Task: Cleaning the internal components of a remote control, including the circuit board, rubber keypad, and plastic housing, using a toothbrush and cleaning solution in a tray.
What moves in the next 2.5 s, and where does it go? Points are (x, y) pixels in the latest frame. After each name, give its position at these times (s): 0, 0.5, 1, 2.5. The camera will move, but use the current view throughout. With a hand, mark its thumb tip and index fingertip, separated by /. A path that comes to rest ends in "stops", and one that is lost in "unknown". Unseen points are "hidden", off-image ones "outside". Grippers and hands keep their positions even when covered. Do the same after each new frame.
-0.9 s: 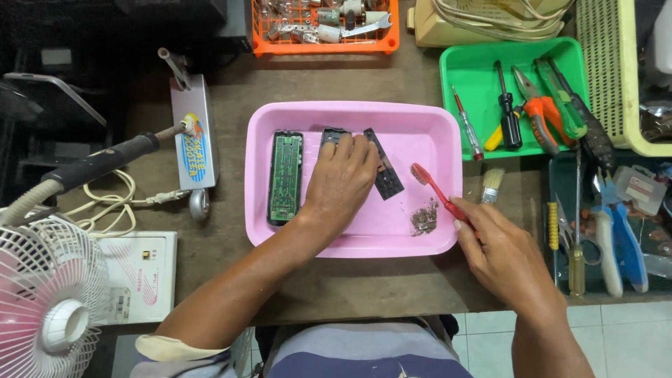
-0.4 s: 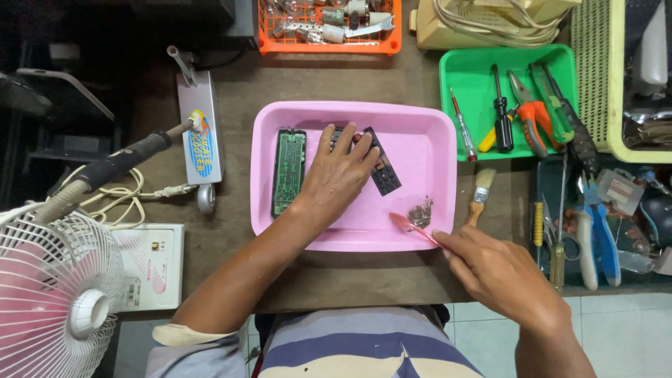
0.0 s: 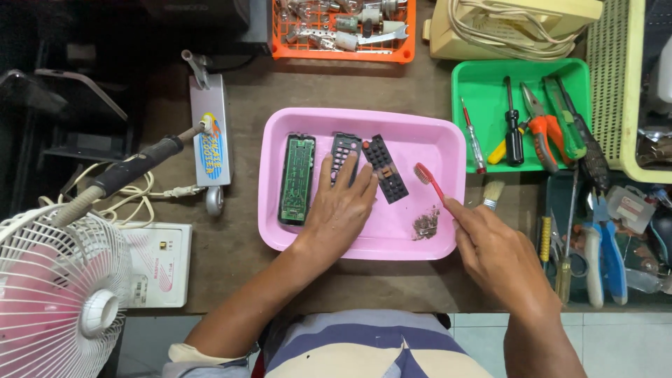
red toothbrush: (438, 190) (428, 171) (401, 184) (411, 179)
right hand: (460, 232)/(447, 199) (446, 201)/(438, 183) (423, 215)/(411, 195) (434, 214)/(423, 185)

